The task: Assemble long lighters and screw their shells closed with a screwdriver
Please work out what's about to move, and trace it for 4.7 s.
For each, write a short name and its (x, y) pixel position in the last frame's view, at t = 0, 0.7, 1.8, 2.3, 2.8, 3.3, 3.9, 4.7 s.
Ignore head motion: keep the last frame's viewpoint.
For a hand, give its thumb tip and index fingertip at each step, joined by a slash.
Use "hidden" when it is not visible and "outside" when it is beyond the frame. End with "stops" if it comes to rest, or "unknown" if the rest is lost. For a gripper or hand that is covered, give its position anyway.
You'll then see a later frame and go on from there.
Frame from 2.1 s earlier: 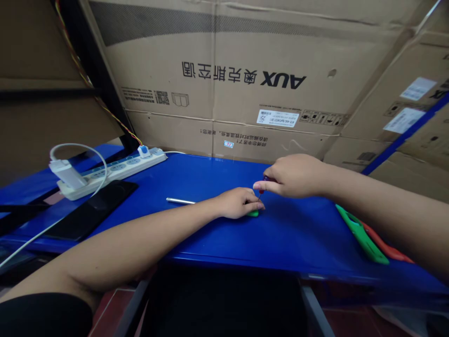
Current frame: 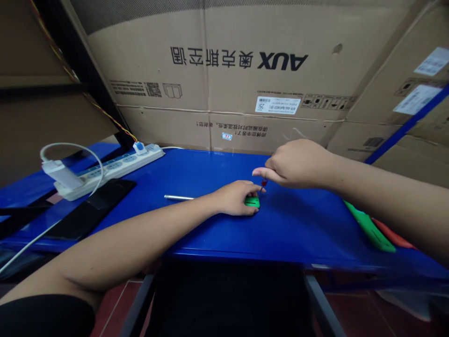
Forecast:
green long lighter: (251, 201) (252, 201) (248, 186) (240, 176) (241, 164) (242, 161) (244, 172) (242, 168)
left hand: (257, 212)/(265, 194) (258, 211)/(266, 197) (247, 189)/(253, 180) (254, 188)/(261, 181) (259, 192)/(272, 186) (255, 189)/(266, 183) (240, 148)/(239, 158) (238, 153)/(244, 150)
right hand: (257, 174)/(277, 177) (258, 174)/(275, 176) (256, 193)/(254, 181) (260, 185)/(254, 168) (265, 174)/(244, 161) (257, 170)/(244, 158) (248, 185)/(242, 168) (245, 179)/(240, 165)

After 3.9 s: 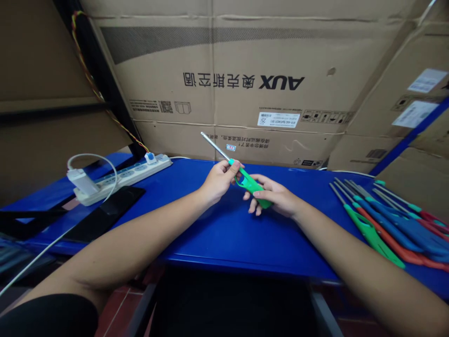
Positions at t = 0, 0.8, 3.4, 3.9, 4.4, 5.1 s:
green long lighter: (247, 182) (246, 178) (355, 243) (355, 243) (342, 228) (298, 208)
green long lighter: (364, 226) (364, 226) (364, 226) (364, 226) (364, 220) (317, 202)

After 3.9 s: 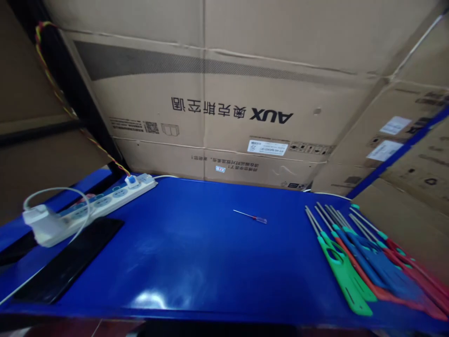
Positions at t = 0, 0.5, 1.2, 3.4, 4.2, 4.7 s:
green long lighter: (338, 265) (325, 248) (287, 228) (248, 220) (347, 277) (347, 277)
green long lighter: (352, 268) (345, 254) (306, 232) (266, 225) (374, 286) (374, 286)
blue long lighter: hidden hidden hidden (353, 244) (347, 225) (353, 221)

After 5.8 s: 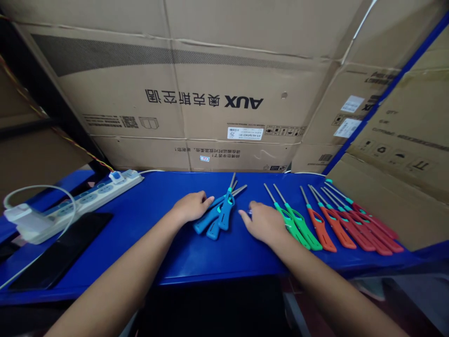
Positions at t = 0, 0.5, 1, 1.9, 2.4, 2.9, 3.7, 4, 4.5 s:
small red and purple screwdriver: hidden hidden hidden (242, 197) (249, 189) (245, 194) (238, 205) (216, 217) (211, 216)
green long lighter: (288, 221) (299, 217) (284, 209) stops
green long lighter: (300, 221) (306, 205) (305, 216) stops
blue long lighter: (212, 206) (216, 199) (205, 205) (201, 203) (202, 196) (210, 192) (221, 197) stops
blue long lighter: (212, 217) (213, 212) (213, 212) (213, 212) (213, 212) (219, 200) (220, 208) hidden hidden
blue long lighter: (218, 223) (218, 223) (218, 223) (218, 223) (218, 223) (224, 210) (221, 218) (207, 228) hidden
blue long lighter: (227, 211) (227, 211) (240, 228) (231, 222) (231, 222) (229, 227) (223, 230) (212, 238) (210, 239)
left hand: (213, 198)/(206, 203) (216, 194)/(213, 197) (211, 200)/(213, 198) (200, 211)/(202, 196) (199, 201)/(200, 200) (230, 214)/(216, 192) (203, 241)/(210, 223) (205, 252)/(221, 231) (208, 253)/(227, 225)
right hand: (241, 208)/(250, 210) (288, 204)/(294, 202) (245, 236)/(238, 218) (234, 198)/(236, 201) (241, 190)/(240, 193) (238, 212)/(230, 198) (227, 203)/(228, 209) (201, 223)/(211, 228) (197, 221)/(214, 225)

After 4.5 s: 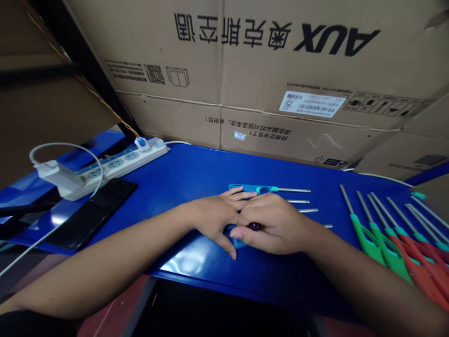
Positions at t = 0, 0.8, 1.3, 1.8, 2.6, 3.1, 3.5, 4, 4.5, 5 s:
small red and purple screwdriver: (254, 227) (254, 213) hidden hidden hidden hidden hidden hidden hidden hidden
blue long lighter: (238, 240) (247, 237) (240, 239) (240, 240) (242, 240) (246, 238) (241, 237) (246, 238) (240, 238) (247, 240)
left hand: (235, 258)/(262, 228) (235, 258)/(262, 234) (236, 258)/(266, 228) (234, 261)/(262, 226) (234, 260)/(259, 228) (235, 257)/(257, 231) (235, 258)/(257, 231) (234, 258)/(258, 230) (235, 258)/(257, 231) (242, 240)/(237, 236)
right hand: (234, 233)/(255, 239) (237, 218)/(248, 225) (240, 241)/(242, 235) (238, 238)/(239, 230) (238, 238)/(239, 228) (243, 238)/(237, 230) (242, 241)/(238, 226) (245, 238)/(236, 233) (249, 241)/(246, 234) (248, 233)/(249, 230)

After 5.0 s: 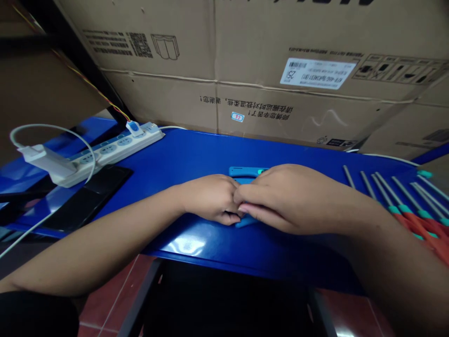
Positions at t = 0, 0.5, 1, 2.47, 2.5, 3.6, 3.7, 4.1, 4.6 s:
small red and purple screwdriver: hidden (276, 213) (270, 228) (267, 227) (267, 227) (272, 232) stops
blue long lighter: hidden (258, 199) (258, 195) (248, 193) stops
blue long lighter: (246, 221) (265, 215) (253, 217) stops
left hand: (241, 221)/(236, 218) (246, 219)/(239, 219) (244, 215)/(243, 213) (244, 214)/(240, 212) (245, 214)/(240, 213) (246, 219)/(242, 211) (245, 218)/(240, 213) stops
right hand: (245, 210)/(247, 209) (267, 194)/(270, 199) (259, 215)/(261, 221) (256, 211)/(256, 210) (256, 212)/(256, 209) (255, 217)/(259, 213) stops

